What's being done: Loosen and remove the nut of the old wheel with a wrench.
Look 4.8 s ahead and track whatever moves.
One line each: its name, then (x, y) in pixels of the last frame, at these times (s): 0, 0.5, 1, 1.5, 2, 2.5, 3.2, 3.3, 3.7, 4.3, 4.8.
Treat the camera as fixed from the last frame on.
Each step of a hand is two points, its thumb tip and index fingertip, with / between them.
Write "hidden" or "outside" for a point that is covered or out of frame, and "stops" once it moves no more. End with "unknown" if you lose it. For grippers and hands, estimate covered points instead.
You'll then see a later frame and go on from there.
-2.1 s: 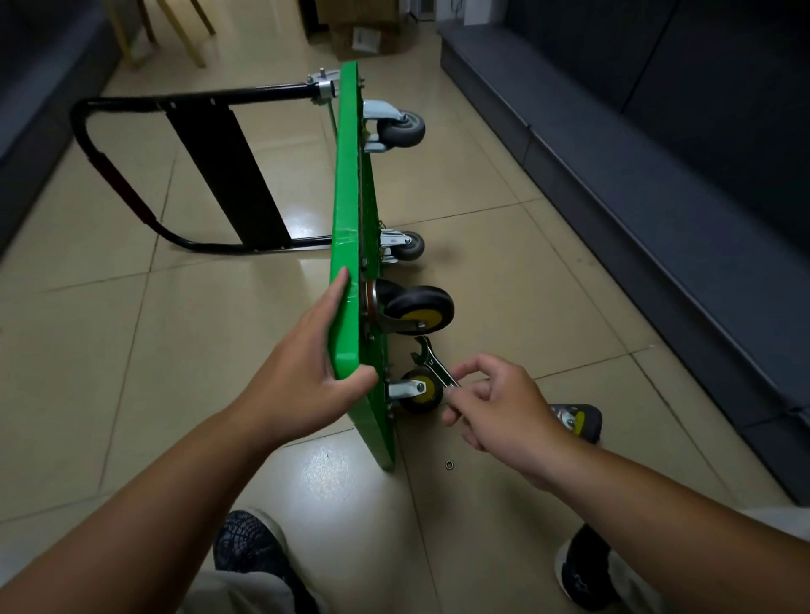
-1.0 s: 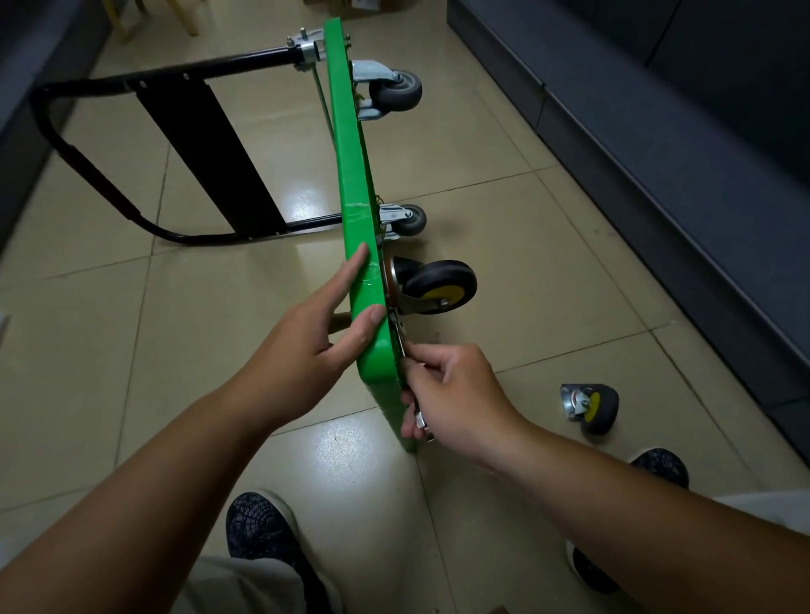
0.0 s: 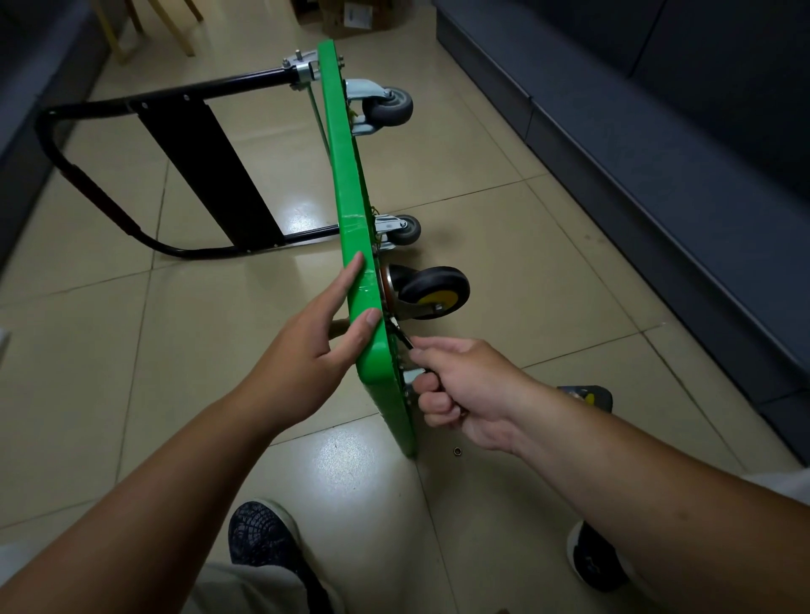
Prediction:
silver open-end wrench: (411, 351) (406, 370) (401, 368) (404, 369) (401, 363) (397, 364) (454, 399) (445, 387) (423, 359) (404, 380) (410, 379)
left hand: (372, 315)/(360, 248) (373, 318)/(363, 250) (374, 315)/(362, 250) (374, 312)/(361, 250) (405, 354)/(362, 252) (392, 365)/(360, 254) (394, 364)/(358, 248) (393, 363)/(357, 249) (396, 364)/(358, 251) (396, 368)/(359, 253) (399, 346)/(360, 251)
right hand: (411, 356)/(403, 341) (403, 360)/(379, 359) (408, 352)/(389, 352) (405, 373)/(385, 342) (403, 365)/(386, 351) (405, 367)/(404, 331) (461, 401)/(465, 427) (454, 392)/(452, 402) (421, 355)/(404, 352) (388, 353)/(371, 361) (399, 344)/(387, 358)

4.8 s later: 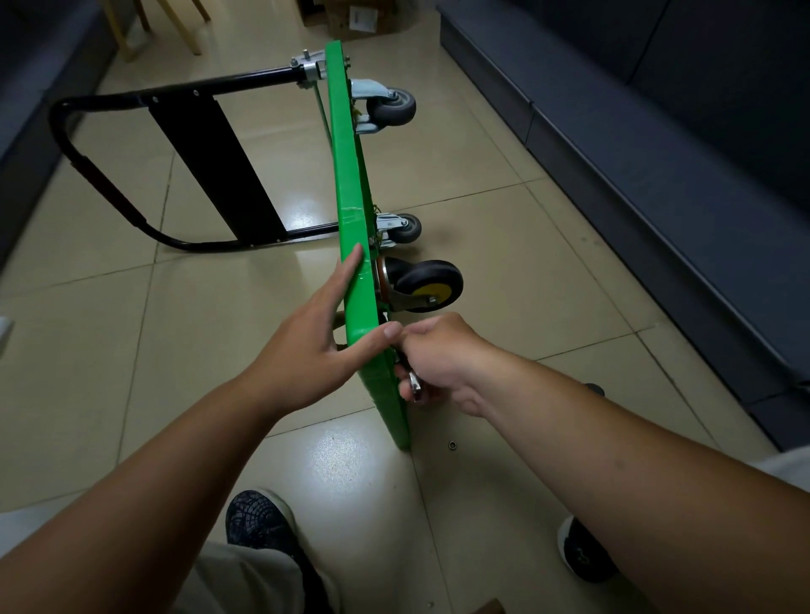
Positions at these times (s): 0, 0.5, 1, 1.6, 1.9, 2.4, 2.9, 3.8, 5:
silver open-end wrench: (406, 366) (398, 361) (403, 365) (442, 361) (413, 347) (398, 384) (402, 340) (408, 360) (448, 375)
left hand: (396, 328)/(361, 240) (390, 333)/(359, 242) (394, 336)/(361, 240) (399, 336)/(366, 239) (396, 340)/(365, 241) (399, 346)/(366, 241) stops
right hand: (396, 331)/(385, 345) (395, 349)/(387, 347) (415, 373)/(408, 348) (442, 368)/(443, 360) (413, 352)/(411, 350) (392, 363)/(382, 353) (412, 356)/(400, 337) (399, 335)/(379, 343) (440, 357)/(426, 367)

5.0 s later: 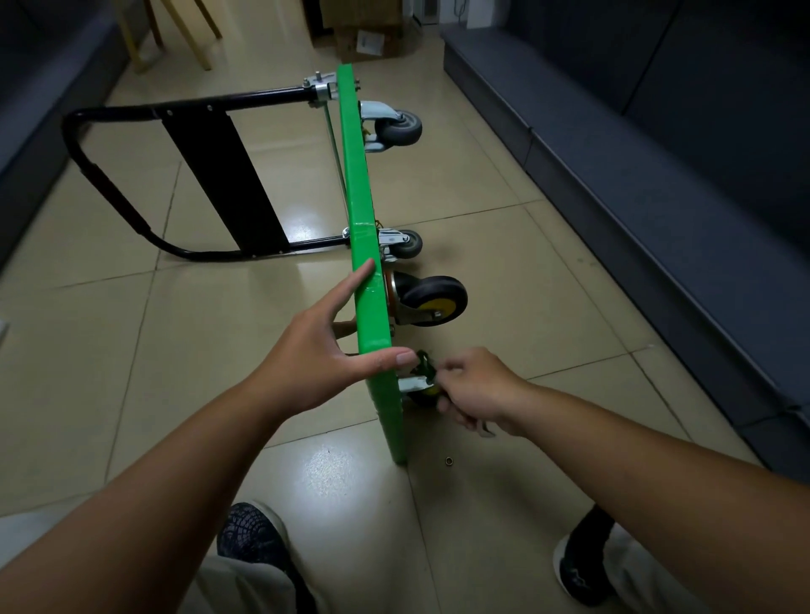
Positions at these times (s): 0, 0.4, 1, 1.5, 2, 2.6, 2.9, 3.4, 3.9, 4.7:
silver open-end wrench: (449, 390) (414, 377) (403, 389) (410, 358) (401, 384) (472, 410) (420, 370) (400, 388) (405, 372) (418, 358)
right hand: (442, 372)/(428, 381) (403, 347)/(382, 355) (398, 357)/(379, 349) (395, 336)/(382, 349) (400, 374)/(388, 345) (465, 400)/(458, 406) (412, 340)/(393, 359) (393, 361)/(376, 352) (401, 373)/(395, 346) (410, 343)/(398, 353)

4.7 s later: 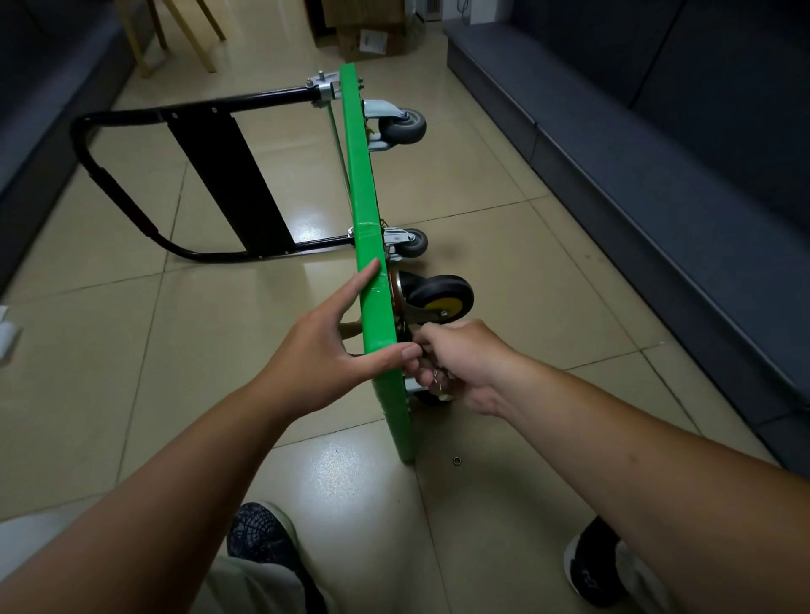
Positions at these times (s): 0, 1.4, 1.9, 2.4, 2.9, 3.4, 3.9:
silver open-end wrench: (425, 358) (462, 425) (421, 376) (416, 380) (470, 420) (428, 354) (416, 398)
right hand: (417, 343)/(405, 353) (454, 421)/(456, 433) (408, 345)/(390, 355) (408, 376)/(404, 355) (472, 428)/(464, 425) (425, 331)/(412, 353) (410, 379)/(392, 357)

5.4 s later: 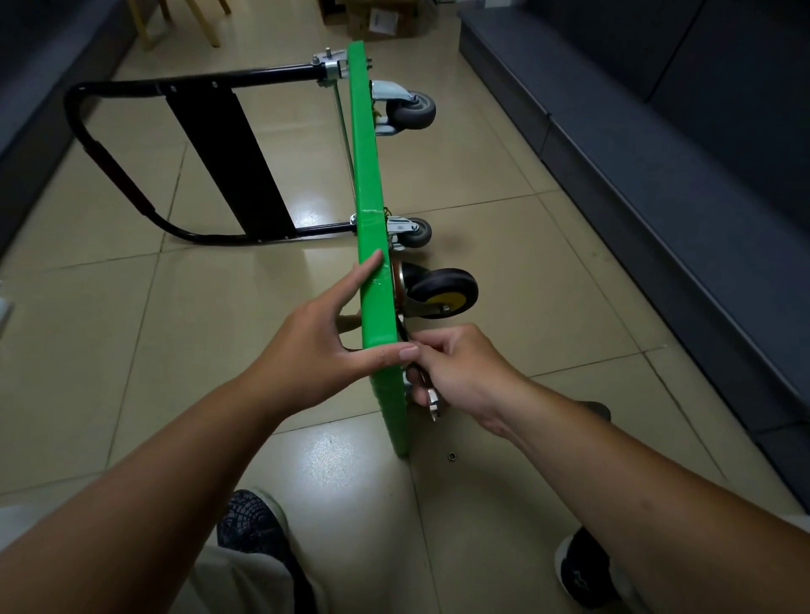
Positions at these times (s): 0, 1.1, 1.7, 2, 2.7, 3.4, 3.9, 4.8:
silver open-end wrench: (420, 372) (453, 390) (423, 377) (414, 394) (419, 383) (425, 369) (424, 390) (480, 411)
right hand: (407, 340)/(386, 346) (444, 380)/(440, 391) (413, 347)/(386, 354) (405, 373)/(386, 354) (521, 500)/(516, 499) (421, 344)/(400, 358) (409, 352)/(387, 358) (475, 418)/(474, 415)

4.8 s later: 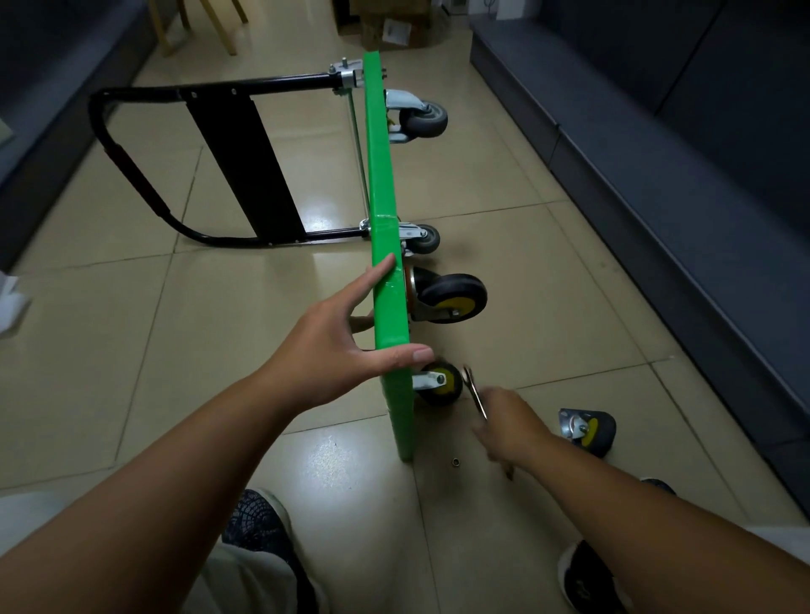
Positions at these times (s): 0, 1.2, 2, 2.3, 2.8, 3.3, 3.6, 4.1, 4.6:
silver open-end wrench: (485, 417) (425, 398) (490, 474) (447, 367) (427, 381) (417, 385) (439, 388) (458, 394) (429, 383)
right hand: (480, 423)/(479, 420) (419, 384)/(403, 352) (485, 474)/(490, 485) (447, 354)/(433, 366) (418, 354)/(397, 359) (413, 378)/(406, 346) (438, 403)/(428, 371) (460, 379)/(448, 392) (414, 351)/(397, 355)

